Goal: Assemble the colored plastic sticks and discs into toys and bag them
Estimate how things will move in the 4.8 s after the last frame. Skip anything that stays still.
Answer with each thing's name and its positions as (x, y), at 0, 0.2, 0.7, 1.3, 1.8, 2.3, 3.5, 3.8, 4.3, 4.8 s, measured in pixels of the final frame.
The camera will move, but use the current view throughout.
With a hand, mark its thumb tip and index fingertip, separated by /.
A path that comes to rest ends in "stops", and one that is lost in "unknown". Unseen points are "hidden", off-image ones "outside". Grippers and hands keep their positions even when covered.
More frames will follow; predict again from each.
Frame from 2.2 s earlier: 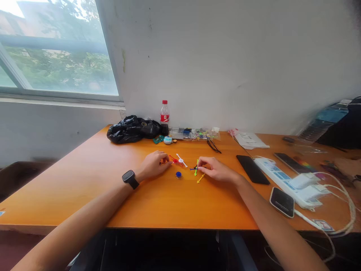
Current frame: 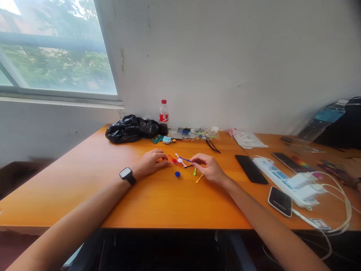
blue plastic stick: (189, 161) (185, 163) (179, 171) (180, 172) (180, 172) (180, 173) stops
green plastic stick: (195, 171) (195, 171) (195, 171) (195, 171) (195, 171) (195, 171) (195, 171) (195, 171) (195, 171) (197, 159)
left hand: (171, 162)/(168, 162) (166, 152)/(172, 150) (179, 173)/(180, 174) (179, 174)/(179, 176) (179, 174)/(177, 177) (179, 174)/(175, 177) (179, 165)/(180, 165) (173, 157)/(172, 163) (166, 155)/(167, 157) (163, 153)/(160, 159)
right hand: (191, 163)/(190, 164) (189, 165)/(187, 167) (183, 171)/(184, 176) (184, 174)/(183, 177) (184, 174)/(184, 177) (184, 174)/(184, 177) (187, 168)/(187, 176) (190, 164)/(196, 182) (194, 160)/(196, 164) (199, 163)/(197, 163)

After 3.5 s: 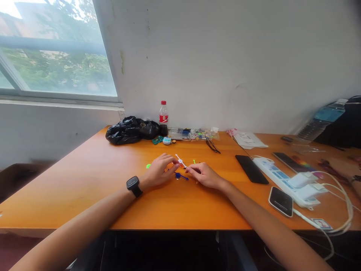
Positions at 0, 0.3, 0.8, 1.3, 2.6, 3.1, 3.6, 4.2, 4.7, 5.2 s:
blue plastic stick: (180, 176) (180, 176) (180, 176) (180, 176) (180, 176) (180, 176) (180, 176) (178, 173) (179, 166) (182, 162)
blue plastic disc: (178, 176) (178, 176) (178, 176) (178, 176) (178, 176) (178, 176) (178, 176) (178, 173) (180, 166) (182, 162)
green plastic stick: (195, 162) (195, 162) (195, 162) (197, 160) (198, 158) (205, 159) (205, 160) (183, 185) (182, 178) (184, 173)
left hand: (179, 165)/(180, 166) (173, 158)/(172, 164) (166, 156)/(168, 158) (163, 154)/(161, 160) (163, 152)/(153, 165) (160, 148)/(150, 162) (162, 150)/(150, 160) (172, 161)/(166, 165) (173, 170)/(171, 164) (171, 164)/(169, 166)
right hand: (187, 169)/(188, 177) (190, 165)/(197, 183) (195, 161)/(197, 164) (199, 164)/(197, 164) (202, 160)/(202, 162) (209, 160)/(206, 159) (203, 159)/(204, 161) (187, 185)/(176, 182) (184, 180)/(177, 172) (183, 176)/(179, 166)

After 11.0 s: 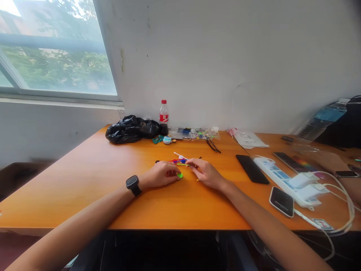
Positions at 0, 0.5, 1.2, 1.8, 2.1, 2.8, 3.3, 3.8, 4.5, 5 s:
green plastic stick: (184, 166) (182, 167) (182, 168) (181, 168) (182, 168) (183, 171) (182, 173) stops
left hand: (180, 178)/(180, 177) (180, 170)/(179, 161) (180, 170)/(181, 171) (180, 170)/(182, 168) (180, 170)/(182, 170) (181, 174)/(180, 175) stops
right hand: (191, 167)/(186, 165) (189, 169)/(187, 170) (186, 170)/(184, 172) (187, 168)/(184, 170) (187, 170)/(185, 172) (186, 172)/(185, 176) (186, 174)/(184, 177) stops

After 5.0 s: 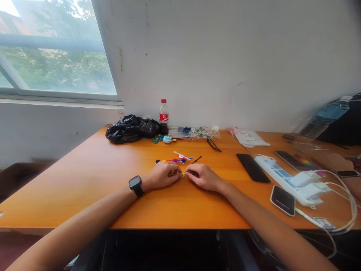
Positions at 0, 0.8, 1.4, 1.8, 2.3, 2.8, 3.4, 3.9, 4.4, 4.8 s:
left hand: (181, 175)/(180, 176) (181, 176)/(178, 178) (181, 176)/(177, 179) (181, 175)/(177, 179) (180, 176)/(175, 179) (180, 176)/(175, 179) (180, 176)/(175, 179) (180, 178)/(174, 180) (183, 180)/(179, 177) (171, 155)/(172, 157)
right hand: (187, 174)/(186, 177) (187, 175)/(184, 176) (187, 175)/(184, 176) (187, 175)/(184, 177) (187, 176)/(183, 177) (186, 176)/(183, 177) (186, 176)/(183, 177) (186, 176)/(184, 178) (185, 172)/(184, 173) (194, 156)/(190, 169)

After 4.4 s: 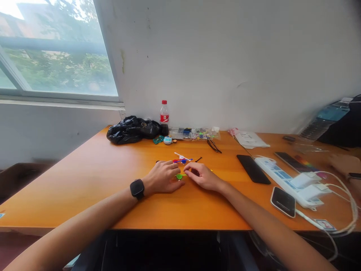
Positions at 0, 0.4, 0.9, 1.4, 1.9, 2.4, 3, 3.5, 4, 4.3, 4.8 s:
green plastic stick: (181, 175) (180, 176) (180, 176) (180, 176) (180, 176) (180, 176) (180, 176) (180, 176) (180, 172) (180, 168) (181, 165)
green plastic disc: (179, 177) (179, 177) (179, 177) (179, 177) (179, 177) (179, 177) (179, 177) (179, 177) (180, 173) (180, 168) (181, 166)
black plastic stick: (198, 160) (198, 160) (198, 160) (196, 164) (197, 164) (196, 161) (194, 170) (189, 180) (184, 177) (184, 173) (184, 169)
left hand: (184, 181)/(179, 177) (172, 156)/(173, 158) (163, 159)/(167, 158) (162, 162)/(166, 162) (160, 161)/(161, 161) (160, 159)/(161, 159) (160, 159)/(162, 159) (160, 159)/(162, 160) (160, 159)/(163, 161) (161, 159)/(162, 162) (161, 158)/(160, 159)
right hand: (186, 173)/(184, 174) (194, 157)/(190, 170) (194, 157)/(193, 166) (198, 164)/(194, 164) (200, 163)/(197, 162) (203, 161)/(203, 162) (199, 168)/(200, 169) (193, 178)/(193, 178) (188, 177)/(193, 177) (188, 173)/(193, 175) (189, 169)/(192, 172)

